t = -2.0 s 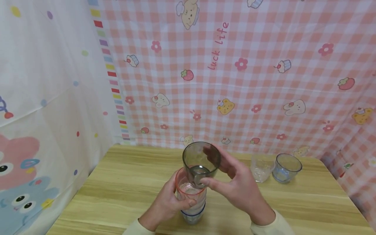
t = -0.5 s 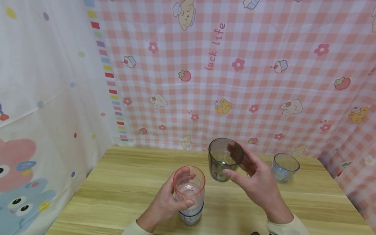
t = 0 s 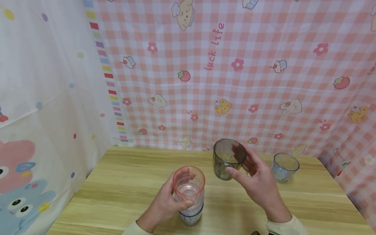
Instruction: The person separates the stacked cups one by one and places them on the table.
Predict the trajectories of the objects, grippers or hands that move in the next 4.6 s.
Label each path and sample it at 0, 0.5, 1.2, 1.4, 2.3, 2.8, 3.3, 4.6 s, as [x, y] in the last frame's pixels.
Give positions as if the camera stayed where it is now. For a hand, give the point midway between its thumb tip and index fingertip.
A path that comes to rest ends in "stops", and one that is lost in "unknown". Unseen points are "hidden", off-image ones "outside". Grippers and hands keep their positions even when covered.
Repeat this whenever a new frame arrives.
dark gray cup: [228, 159] [229, 161] [231, 164] [231, 165] [232, 169] [234, 169] [235, 167] [235, 166]
right hand: [229, 153] [229, 154] [231, 158] [232, 159] [233, 163] [234, 164] [234, 163] [239, 173]

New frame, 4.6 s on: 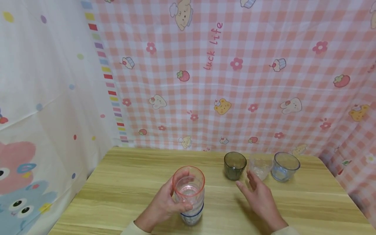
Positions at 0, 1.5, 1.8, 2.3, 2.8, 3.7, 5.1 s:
pink translucent cup: [189, 187] [189, 187] [189, 187] [189, 187] [189, 187] [189, 183] [196, 164]
right hand: [240, 173] [219, 176] [213, 175] [206, 178] [197, 180] [193, 176] [201, 159]

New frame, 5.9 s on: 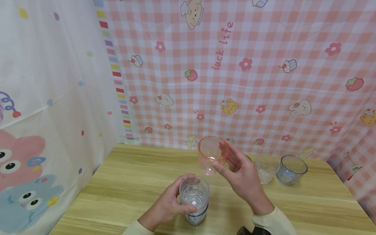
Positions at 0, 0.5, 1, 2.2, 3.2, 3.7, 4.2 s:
pink translucent cup: [213, 155] [215, 155] [216, 159] [214, 167] stops
right hand: [216, 150] [218, 149] [218, 152] [216, 160] [215, 162] [218, 166] [220, 168]

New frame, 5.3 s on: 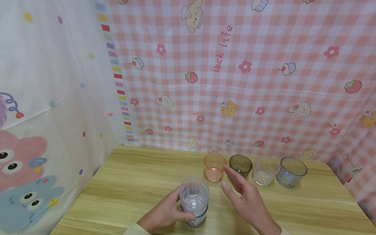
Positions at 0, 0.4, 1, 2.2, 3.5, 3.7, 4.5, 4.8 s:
clear faceted cup: [194, 195] [194, 195] [194, 195] [194, 195] [195, 193] [195, 191] [197, 186] [200, 185]
right hand: [220, 172] [217, 174] [212, 178] [196, 187] [197, 186] [197, 184] [200, 179] [203, 177]

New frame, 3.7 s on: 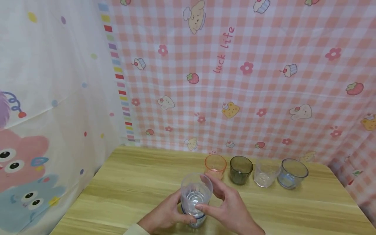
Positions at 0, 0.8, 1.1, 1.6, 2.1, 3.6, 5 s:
clear faceted cup: [196, 192] [198, 187] [201, 186] [209, 184] [218, 183] [249, 187] [278, 192]
right hand: [198, 185] [201, 180] [204, 178] [211, 177] [219, 175] [249, 178] [278, 184]

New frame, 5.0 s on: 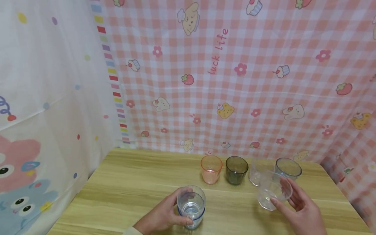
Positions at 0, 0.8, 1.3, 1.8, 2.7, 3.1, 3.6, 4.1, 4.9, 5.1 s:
clear faceted cup: [273, 191] [287, 196] stops
right hand: [273, 183] [288, 188] [292, 187] [293, 188] [295, 187] [302, 184] [296, 178] [276, 177] [238, 180] [231, 183]

